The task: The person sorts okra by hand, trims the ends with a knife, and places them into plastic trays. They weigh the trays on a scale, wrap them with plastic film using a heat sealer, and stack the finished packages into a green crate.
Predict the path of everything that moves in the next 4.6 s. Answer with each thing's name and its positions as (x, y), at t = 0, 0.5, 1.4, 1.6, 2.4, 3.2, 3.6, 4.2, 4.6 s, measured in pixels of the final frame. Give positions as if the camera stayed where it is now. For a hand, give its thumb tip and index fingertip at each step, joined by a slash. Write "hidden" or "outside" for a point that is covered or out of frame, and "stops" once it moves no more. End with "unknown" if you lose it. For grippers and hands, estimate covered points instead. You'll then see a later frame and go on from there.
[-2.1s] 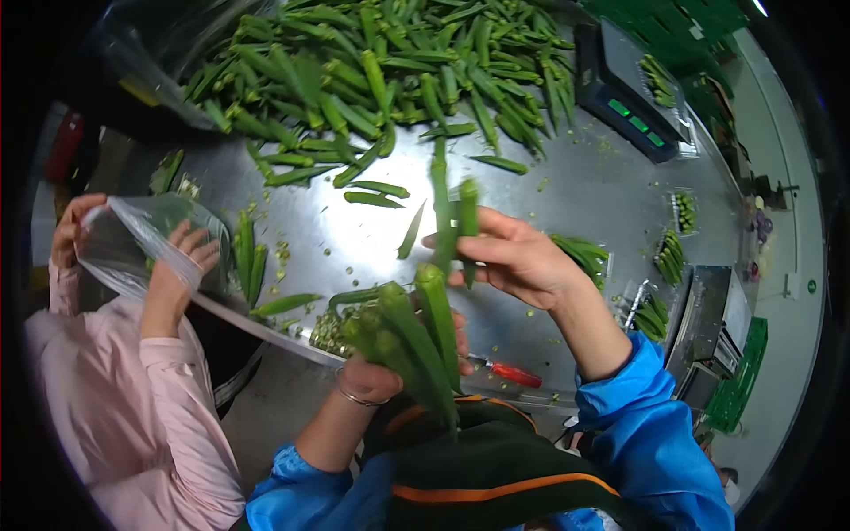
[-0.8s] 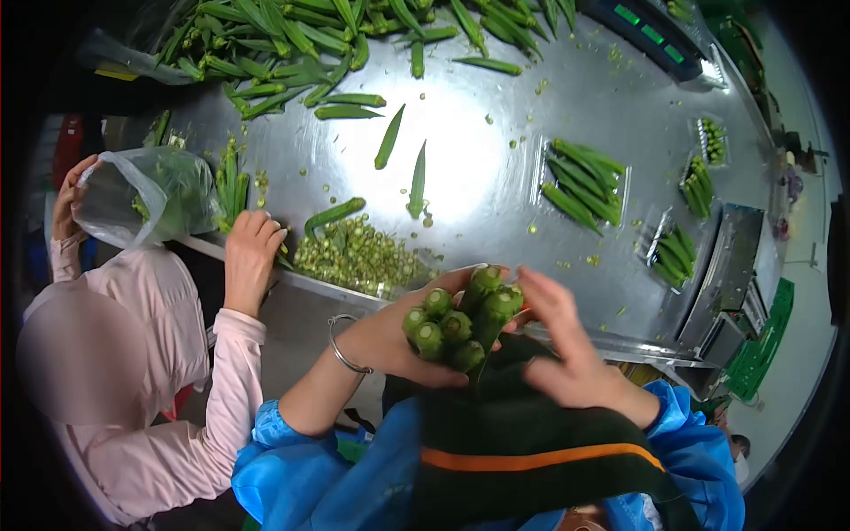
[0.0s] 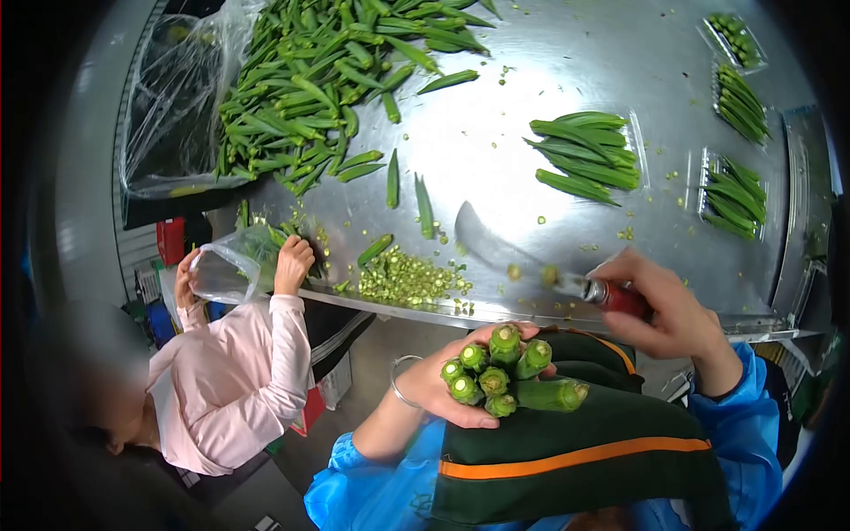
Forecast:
bunch of okra pods: (502, 370) (522, 374) (513, 378) (514, 374) (514, 368) (522, 363) (505, 367) (487, 360) (533, 310)
red-handled knife: (564, 281) (557, 335) (550, 342) (544, 340) (534, 287) (559, 307) (542, 79) (583, 281) (648, 282)
single okra pod: (549, 394) (570, 380) (569, 387) (569, 379) hidden hidden hidden hidden hidden
single okra pod: hidden hidden hidden hidden (513, 373) (526, 347) (469, 169) hidden hidden
left hand: (489, 428)/(533, 331) (513, 431)/(536, 332) (500, 434)/(530, 340) (506, 429)/(525, 333) (504, 404)/(520, 324) (516, 379)/(530, 323) (493, 409)/(509, 355) (474, 402)/(488, 354) (531, 341)/(544, 295)
right hand: (610, 321)/(603, 280) (585, 330)/(557, 300) (573, 310)/(543, 301) (568, 304)/(541, 298) (543, 346)/(535, 320) (541, 356)/(531, 325) (488, 110)/(483, 94) (577, 352)/(547, 313) (624, 299)/(618, 291)

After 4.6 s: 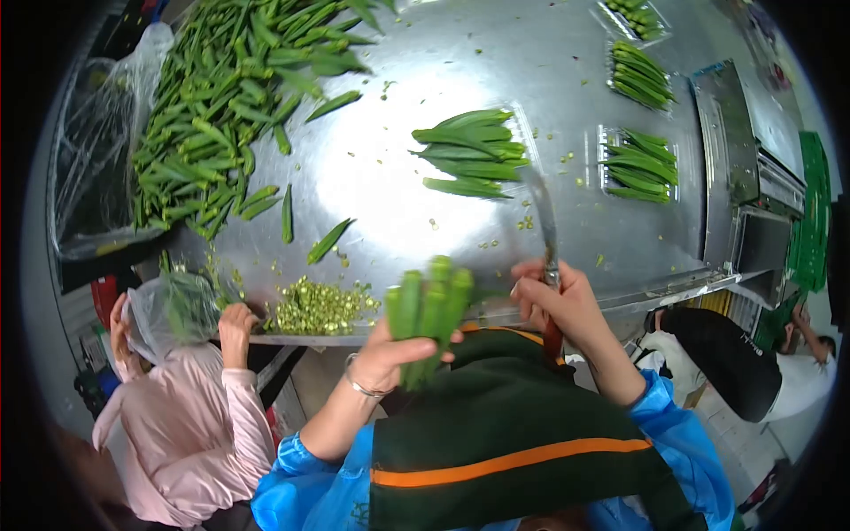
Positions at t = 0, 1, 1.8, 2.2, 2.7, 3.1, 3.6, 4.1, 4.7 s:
bunch of okra pods: (428, 316) (387, 93) (432, 65) (447, 18) (460, 22) (437, 100) (378, 170) (373, 163) (392, 158)
red-handled knife: (550, 265) (511, 274) stops
clear plastic tray of okra: (471, 153) (495, 50) (470, 17) stops
clear plastic tray of okra: (639, 166) (639, 166) (639, 166) (637, 169) (654, 116) outside outside outside outside
left hand: (429, 346)/(438, 299) (411, 93)/(390, 78) (453, 72)/(431, 59) (460, 38)/(439, 7) (479, 40)/(451, 10) (459, 122)/(423, 87) (409, 187)/(367, 158) (407, 176)/(364, 154) (422, 174)/(381, 148)
right hand: (521, 288)/(515, 281) (577, 72)/(569, 58) (546, 59)/(555, 39) (674, 200)/(677, 188) (700, 159)/(694, 148) outside outside outside outside

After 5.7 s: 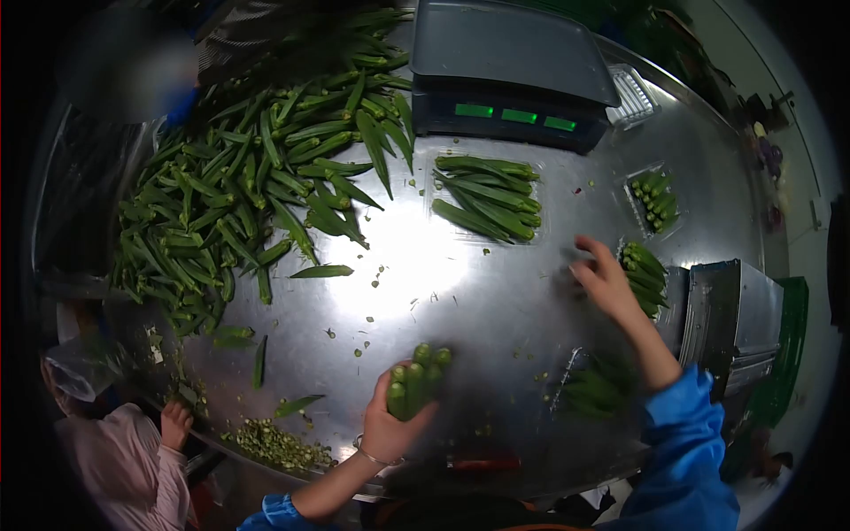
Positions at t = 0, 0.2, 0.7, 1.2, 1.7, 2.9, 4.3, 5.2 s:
bunch of okra pods: (416, 381) (398, 399) (413, 399) (402, 404) (423, 389) (455, 377) (412, 323) (393, 377)
clear plastic tray of okra: (487, 198) (485, 197) (543, 109) (539, 41) stops
short okra pod: hidden hidden hidden hidden hidden (202, 352) (498, 39) hidden
left hand: (433, 404)/(407, 365) (415, 421)/(390, 383) (428, 420)/(405, 380) (424, 428)/(393, 393) (444, 420)/(428, 383) (455, 423)/(452, 396) (442, 331)/(432, 304) (416, 384)/(408, 363)
right hand: (577, 268)/(579, 241) (540, 225)/(545, 220) (618, 170)/(614, 162) (643, 78)/(636, 89) (637, 69)/(632, 70) (249, 376)/(256, 338) (508, 55)/(515, 38) (610, 72)/(609, 66)

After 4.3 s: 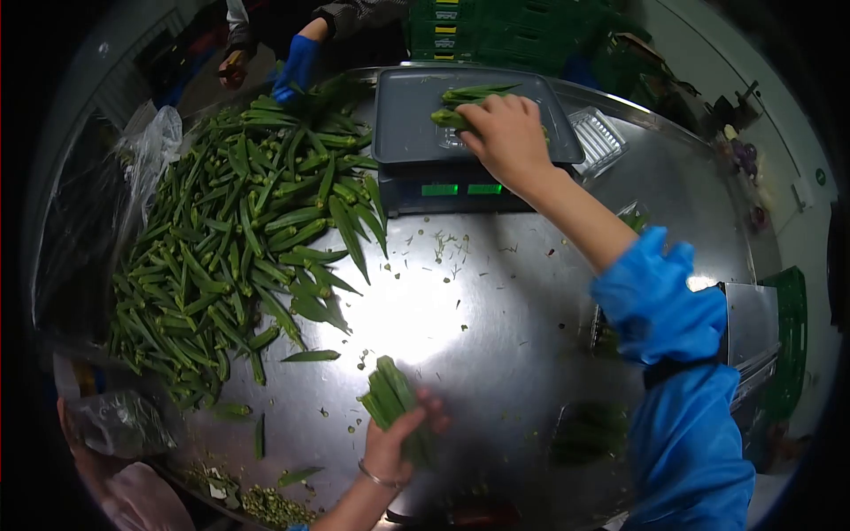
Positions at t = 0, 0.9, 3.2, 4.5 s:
bunch of okra pods: (394, 406) (384, 452) hidden (609, 516)
left hand: (422, 413)/(412, 388) (405, 457)/(398, 438) unknown
right hand: (463, 136)/(469, 115) (570, 128)/(568, 121) unknown

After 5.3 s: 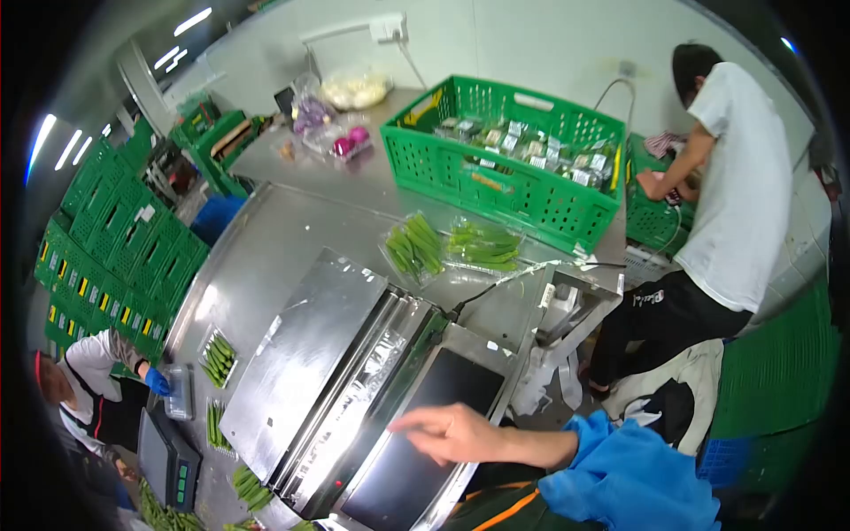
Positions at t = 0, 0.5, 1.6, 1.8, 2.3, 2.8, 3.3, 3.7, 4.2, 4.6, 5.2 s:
bunch of okra pods: hidden hidden outside outside (205, 509) (176, 484) (152, 461) stops
film-wrapped okra package: (483, 244) (484, 240) (471, 229) (484, 212) (464, 224) (441, 238) (413, 256) (433, 213) (507, 97) (464, 96) (457, 99)

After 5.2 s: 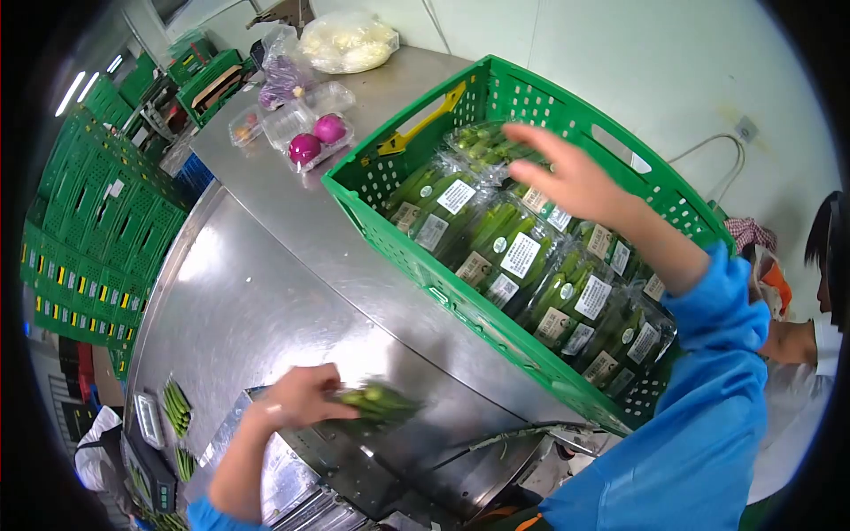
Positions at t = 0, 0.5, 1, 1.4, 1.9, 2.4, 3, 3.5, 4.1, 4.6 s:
clear plastic tray of okra: outside outside outside outside outside outside (219, 529) (219, 525) outside outside
film-wrapped okra package: (376, 402) (508, 162) (530, 178) hidden hidden hidden hidden hidden hidden hidden
left hand: (345, 415)/(325, 390) (403, 430)/(350, 320) unknown
right hand: (521, 165)/(511, 130) (604, 154)/(553, 157) (567, 203)/(556, 203) (251, 474)/(260, 416) outside outside (235, 499)/(217, 470) (239, 495)/(223, 464) (271, 528)/(269, 517) outside

